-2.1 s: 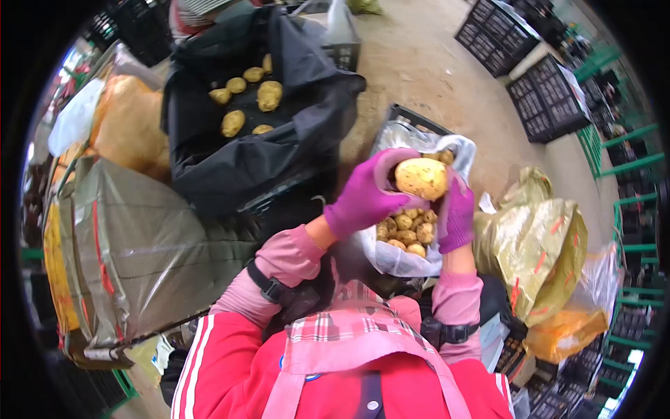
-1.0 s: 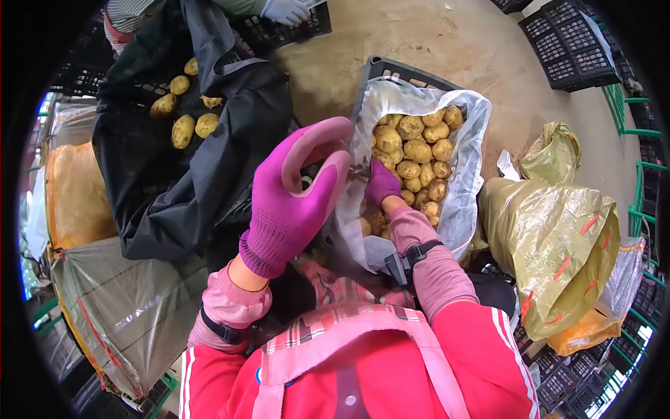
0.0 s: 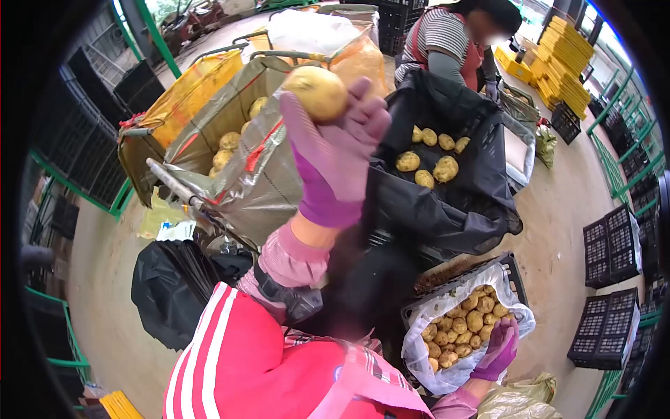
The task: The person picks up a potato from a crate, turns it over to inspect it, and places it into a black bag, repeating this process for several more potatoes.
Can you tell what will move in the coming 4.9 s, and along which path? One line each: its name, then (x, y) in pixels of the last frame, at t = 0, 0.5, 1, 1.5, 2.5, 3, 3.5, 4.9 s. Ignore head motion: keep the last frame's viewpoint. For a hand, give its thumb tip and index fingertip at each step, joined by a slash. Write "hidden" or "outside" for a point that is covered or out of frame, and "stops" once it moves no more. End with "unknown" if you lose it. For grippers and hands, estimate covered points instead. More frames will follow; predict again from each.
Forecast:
round yellow potato: hidden hidden hidden hidden (476, 335) (490, 333) (488, 325) (422, 191)
left hand: (293, 102)/(346, 84) (493, 271)/(501, 263) (499, 290)/(504, 283) (505, 297)/(508, 290) (501, 326)/(499, 320) (502, 339)/(512, 323) (489, 345)/(515, 318) (497, 321)/(514, 313)
right hand: (513, 329)/(513, 320) (465, 341)/(471, 337) (422, 311)/(431, 305) (424, 314)/(428, 314) (475, 337)/(512, 328) (492, 343)/(525, 334) (527, 343)/(524, 327) (413, 325)/(417, 322)

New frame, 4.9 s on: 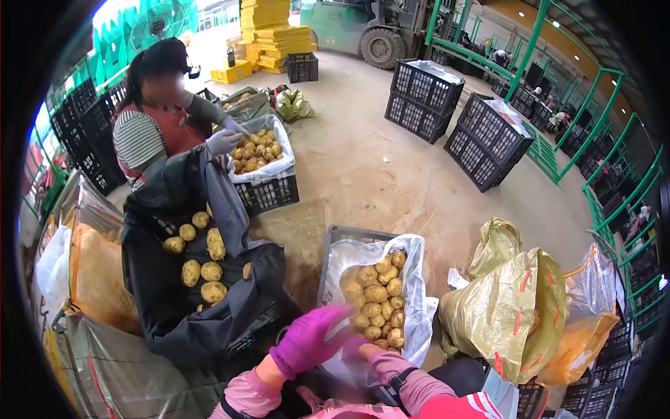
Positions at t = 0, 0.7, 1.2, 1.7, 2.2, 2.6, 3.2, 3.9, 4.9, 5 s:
large speckled potato: hidden hidden hidden (367, 319) (408, 318) (376, 331) (357, 320) (358, 323) (221, 285) (221, 285)
long potato with brown patches: hidden hidden hidden (360, 344) (358, 333) (334, 373) (322, 363) (316, 374) (310, 337) (328, 332)
left hand: (349, 333)/(355, 310) (360, 341)/(365, 318) (354, 323)/(356, 304) (337, 304)/(336, 288) (345, 317)/(358, 308) (331, 321)/(358, 326) (326, 329)/(322, 301) (333, 340)/(330, 313) (274, 304)/(300, 292) (299, 310)/(313, 294)
right hand: (341, 356)/(342, 347) (341, 355)/(343, 347) (339, 353)/(342, 346) (374, 325)/(359, 322) (410, 349)/(396, 310) (360, 358)/(368, 304) (360, 346)/(375, 304) (355, 350)/(371, 308) (321, 345)/(322, 310) (331, 346)/(334, 311)

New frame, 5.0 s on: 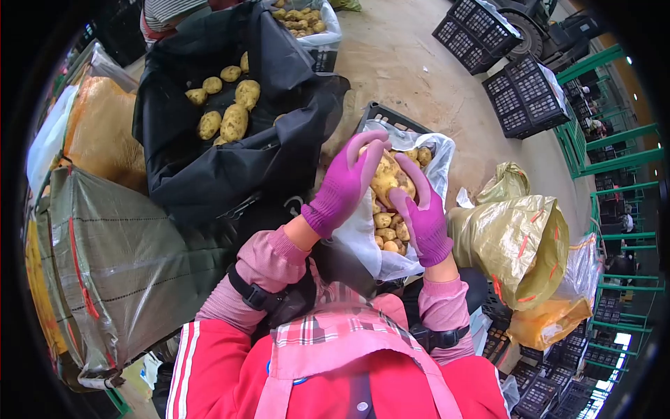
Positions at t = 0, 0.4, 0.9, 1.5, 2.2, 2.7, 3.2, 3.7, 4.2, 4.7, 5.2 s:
long potato with brown patches: (389, 178) (407, 182) (420, 183) (420, 196) (572, 236) hidden hidden hidden hidden hidden hidden
round golden potato: hidden hidden hidden hidden hidden hidden (387, 195) (414, 180) (319, 98) hidden hidden
smooth golden potato: hidden hidden hidden hidden hidden hidden hidden hidden (388, 228) (403, 182) (394, 166)
left hand: (371, 142)/(380, 136) (408, 173)/(413, 161) (406, 178)/(412, 159) (390, 182)/(398, 163) (384, 175)/(395, 159) (388, 157)/(388, 154) (390, 157)/(387, 150) (402, 147)/(424, 162) (286, 98)/(326, 87) (383, 157)/(401, 176) (397, 160)/(398, 139)
right hand: (392, 193)/(396, 160) (428, 187)/(429, 167) (430, 199)/(462, 159) (449, 208)/(454, 185) (568, 221)/(578, 213) (380, 222)/(383, 215) (394, 191)/(393, 189) (410, 200)/(410, 192) (377, 230)/(382, 219) (438, 172)/(422, 153) (362, 243)/(365, 234)

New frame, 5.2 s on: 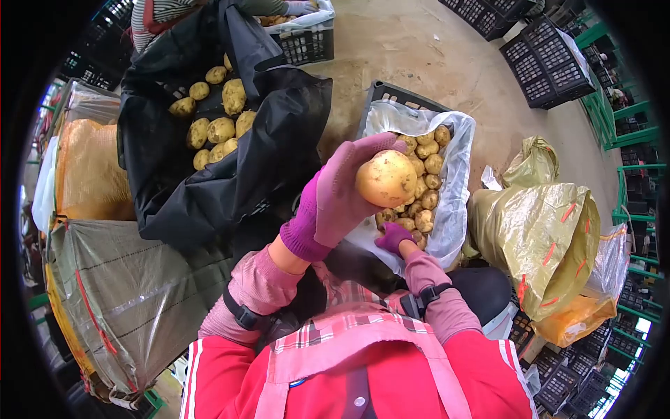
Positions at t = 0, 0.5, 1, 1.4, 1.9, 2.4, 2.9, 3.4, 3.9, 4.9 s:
smooth golden potato: (386, 179) (373, 173) (381, 270) (84, 333) hidden hidden hidden hidden hidden hidden
pale oval potato: hidden (409, 209) (406, 226) (46, 311) hidden hidden hidden hidden hidden hidden
round blemished potato: hidden hidden hidden hidden hidden hidden hidden (423, 187) (418, 193) (400, 191)
left hand: (387, 173)/(392, 140) (349, 142)/(377, 142) (404, 236)/(415, 208) (62, 351)/(49, 293) (259, 152)/(291, 116) (404, 161)/(405, 153) (414, 185)/(412, 173) (420, 191)/(411, 160) (409, 175)/(416, 178) (417, 186)/(407, 167)
right hand: (377, 238)/(381, 227) (399, 209)/(403, 202) (442, 245)/(441, 194) (443, 202)/(437, 179) (463, 182)/(460, 169) (417, 220)/(423, 208) (418, 229)/(422, 214) (413, 209)/(442, 162) (430, 215)/(441, 172) (415, 216)/(424, 170)

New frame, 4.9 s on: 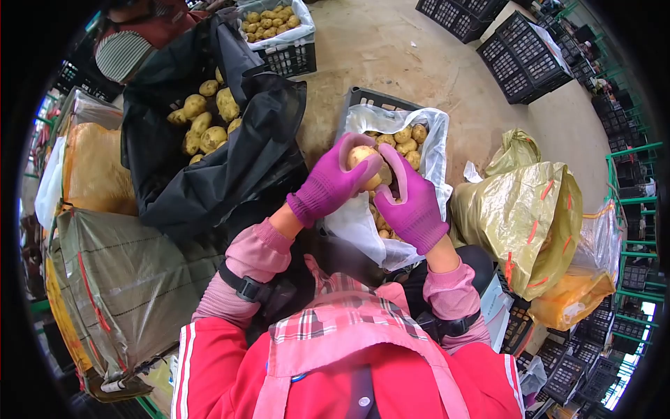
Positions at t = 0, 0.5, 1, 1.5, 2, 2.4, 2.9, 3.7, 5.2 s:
round blemished potato: (365, 167) (372, 161) (377, 173) (382, 163) (384, 158) (382, 161) (403, 189) (67, 323) hidden
left hand: (379, 158)/(372, 148) (364, 142)/(376, 139) (364, 144)/(373, 145) (378, 153)/(375, 126) (375, 157)/(373, 127) (359, 142)/(380, 137) (393, 166)/(395, 167) (58, 278)/(60, 244) (389, 153)/(375, 129)
right hand: (382, 188)/(385, 146) (391, 174)/(405, 137) (392, 152)/(386, 138) (387, 178)/(400, 141) (380, 181)/(410, 135) (375, 187)/(413, 133) (403, 215)/(427, 175) (431, 189)/(430, 162) (410, 155)/(397, 136)

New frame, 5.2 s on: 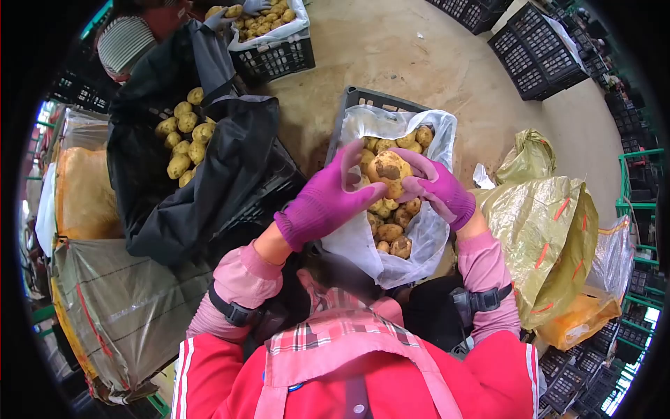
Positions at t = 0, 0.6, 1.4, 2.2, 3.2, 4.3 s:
golden potato with dirt patches: (388, 174) (384, 168) (399, 170) (402, 180) (201, 114) hidden
left hand: (376, 182)/(363, 149) (374, 154)/(384, 145) (375, 153)/(399, 171) (401, 214)/(400, 149) (197, 141)/(201, 123) (248, 149)/(245, 109)
right hand: (402, 183)/(391, 155) (412, 179)/(396, 153) (392, 196)/(404, 140) (405, 167)/(408, 149) (247, 175)/(226, 167) (359, 139)/(370, 125)

